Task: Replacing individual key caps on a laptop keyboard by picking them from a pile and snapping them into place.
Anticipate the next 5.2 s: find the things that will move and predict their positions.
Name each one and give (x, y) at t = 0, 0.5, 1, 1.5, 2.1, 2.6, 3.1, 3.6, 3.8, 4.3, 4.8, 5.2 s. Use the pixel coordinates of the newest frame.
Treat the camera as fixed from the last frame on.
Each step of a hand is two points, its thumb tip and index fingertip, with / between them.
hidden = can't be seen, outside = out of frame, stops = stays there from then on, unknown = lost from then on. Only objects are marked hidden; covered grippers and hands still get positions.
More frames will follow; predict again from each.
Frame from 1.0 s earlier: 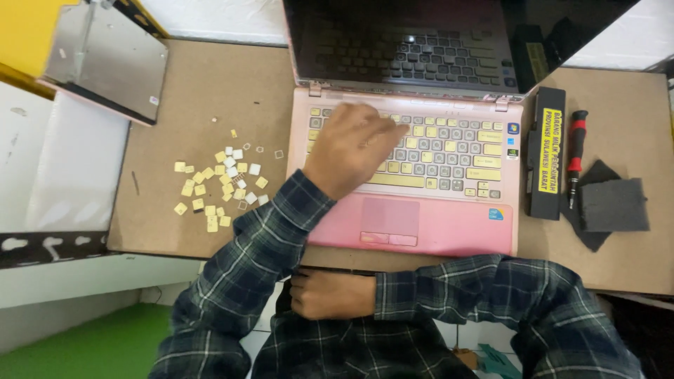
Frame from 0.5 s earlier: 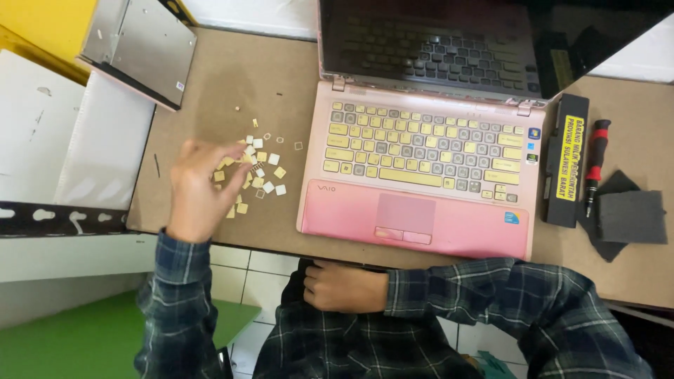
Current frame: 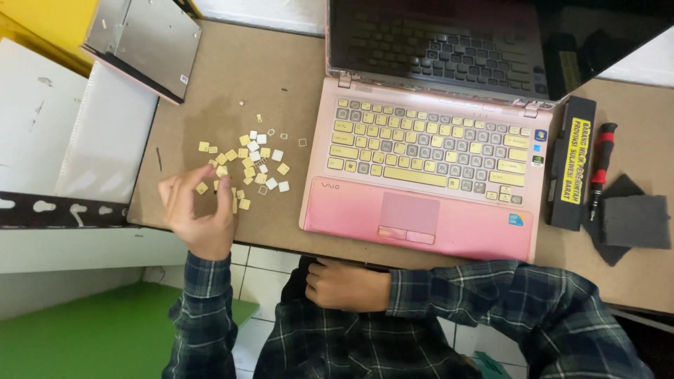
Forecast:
small yellow key cap: (201, 187) (201, 187) hidden hidden hidden (202, 187) (318, 176) (456, 163) hidden hidden hidden (446, 158)
left hand: (222, 173)/(213, 169) (226, 174)/(191, 165) (212, 185)/(216, 179) (214, 165)/(210, 152) (241, 175)/(249, 168) (208, 196)/(200, 184) (255, 143)/(260, 133) (451, 167)/(455, 164) (453, 170)/(457, 171) (445, 165)/(450, 168) (441, 160)/(444, 167) (446, 181)/(448, 182)
right hand: (319, 285)/(326, 289) (319, 284)/(326, 289) (322, 285)/(326, 290) (329, 290)/(321, 287) (326, 289)/(320, 287) (325, 290)/(322, 289) (325, 287)/(321, 286) (332, 290)/(321, 286) (330, 288)/(323, 286) (327, 288)/(325, 288) (326, 285)/(323, 285) (318, 272)/(318, 264)

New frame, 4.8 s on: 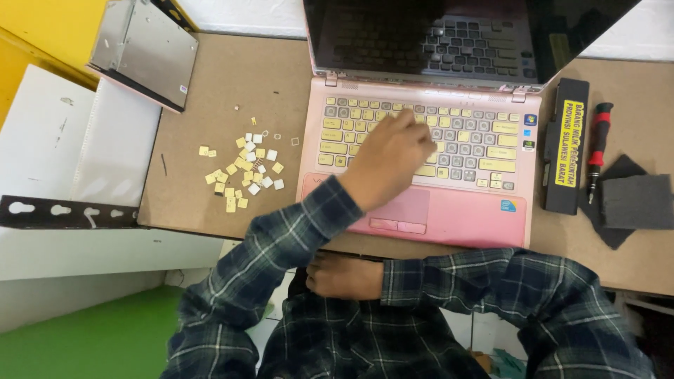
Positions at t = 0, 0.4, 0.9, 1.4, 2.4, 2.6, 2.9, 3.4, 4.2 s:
left hand: (422, 149)/(426, 156) (428, 169)/(431, 170) (420, 167)/(432, 162) (426, 173)/(434, 166) (424, 162)/(431, 161) (425, 165)/(429, 165) (414, 180)/(413, 179) (402, 159)/(424, 159) (428, 154)/(422, 162)
right hand: (323, 279)/(321, 279) (314, 266)/(314, 258) (306, 266)/(301, 249) (314, 266)/(297, 254) (307, 281)/(305, 270) (308, 289)/(304, 281) (318, 304)/(316, 305) (448, 179)/(445, 163) (441, 174)/(442, 168)

